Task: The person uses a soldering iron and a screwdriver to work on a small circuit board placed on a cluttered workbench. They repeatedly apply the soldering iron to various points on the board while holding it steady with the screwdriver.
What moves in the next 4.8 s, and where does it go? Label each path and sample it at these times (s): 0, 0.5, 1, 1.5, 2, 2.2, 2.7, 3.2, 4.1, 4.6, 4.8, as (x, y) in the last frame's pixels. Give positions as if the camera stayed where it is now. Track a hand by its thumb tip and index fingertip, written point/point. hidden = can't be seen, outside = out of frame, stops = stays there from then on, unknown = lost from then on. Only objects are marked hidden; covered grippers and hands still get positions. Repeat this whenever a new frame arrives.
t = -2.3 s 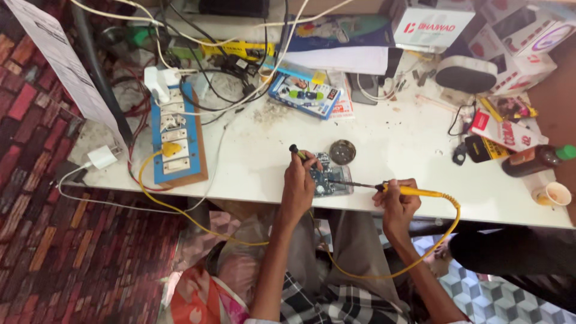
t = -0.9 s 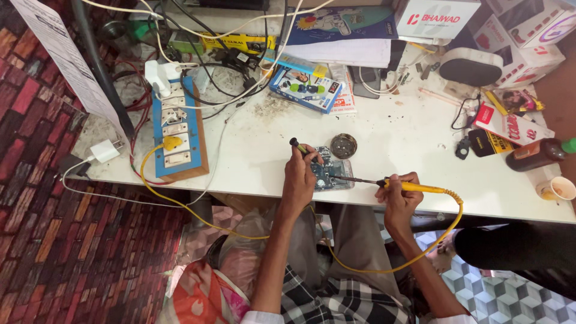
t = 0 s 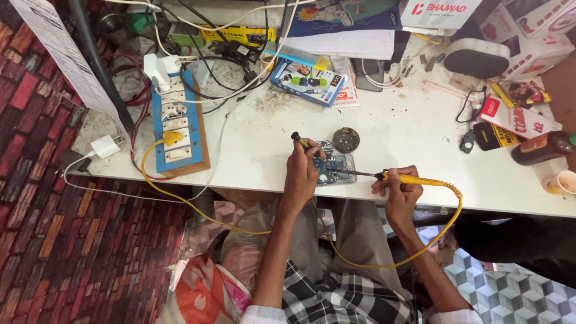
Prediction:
right hand: (394, 169)/(393, 176) (395, 169)/(395, 176) (396, 168)/(396, 177) (395, 168)/(396, 175) (395, 168)/(397, 178) (398, 166)/(400, 177) (401, 162)/(404, 170) (402, 165)/(405, 173) (399, 164)/(399, 171) stops

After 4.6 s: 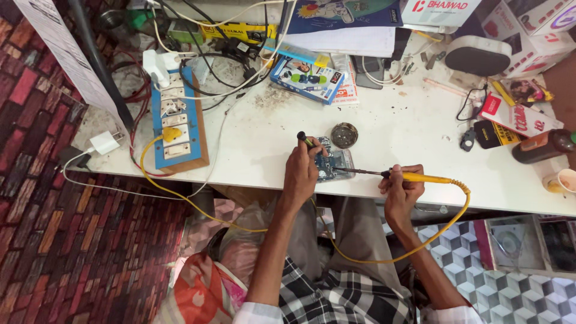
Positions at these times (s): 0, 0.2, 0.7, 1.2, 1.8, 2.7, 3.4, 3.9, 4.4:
yellow soldering iron: (400, 176) (398, 177) (398, 176) (401, 178) (402, 178) (409, 185) (403, 183) stops
left hand: (313, 151)/(315, 141) (312, 149)/(315, 141) (313, 150)/(315, 140) (312, 150)/(314, 143) (311, 154)/(313, 144) (311, 160)/(315, 146) stops

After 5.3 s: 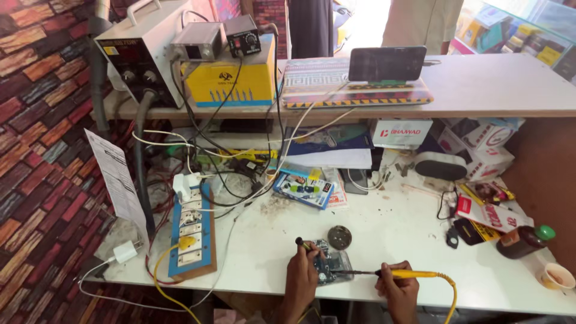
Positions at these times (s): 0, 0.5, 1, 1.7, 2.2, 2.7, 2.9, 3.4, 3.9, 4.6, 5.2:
yellow soldering iron: (394, 274) (395, 268) (401, 263) (398, 267) (397, 269) (404, 268) (403, 271) (400, 266) (401, 261) (379, 220) (380, 220)
small black and green screwdriver: (304, 245) (308, 238) (310, 234) (310, 232) (311, 232) (308, 232) stops
left hand: (310, 250)/(314, 245) (313, 248)/(317, 240) (315, 244)/(319, 241) (314, 240)/(319, 236) (315, 236)/(321, 239) (313, 241)/(317, 236) stops
right hand: (384, 263)/(385, 267) (386, 260)/(387, 266) (392, 253)/(393, 262) (389, 256)/(391, 263) (389, 257)/(393, 265) (395, 256)/(398, 264) (393, 258)/(397, 263) (391, 254)/(393, 261) (391, 250)/(392, 256) (368, 215)/(370, 222) (370, 211)/(375, 219)

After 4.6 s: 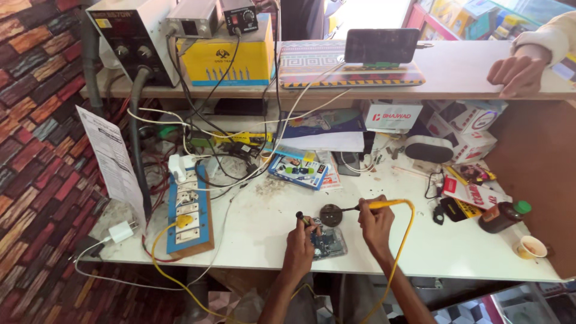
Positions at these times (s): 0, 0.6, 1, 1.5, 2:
yellow soldering iron: (373, 205) (374, 204) (367, 208) (365, 205) (392, 229)
right hand: (363, 201)/(364, 208) (365, 196)/(370, 204) (358, 202)/(363, 210) (355, 199)/(360, 207) (382, 224)/(385, 222)

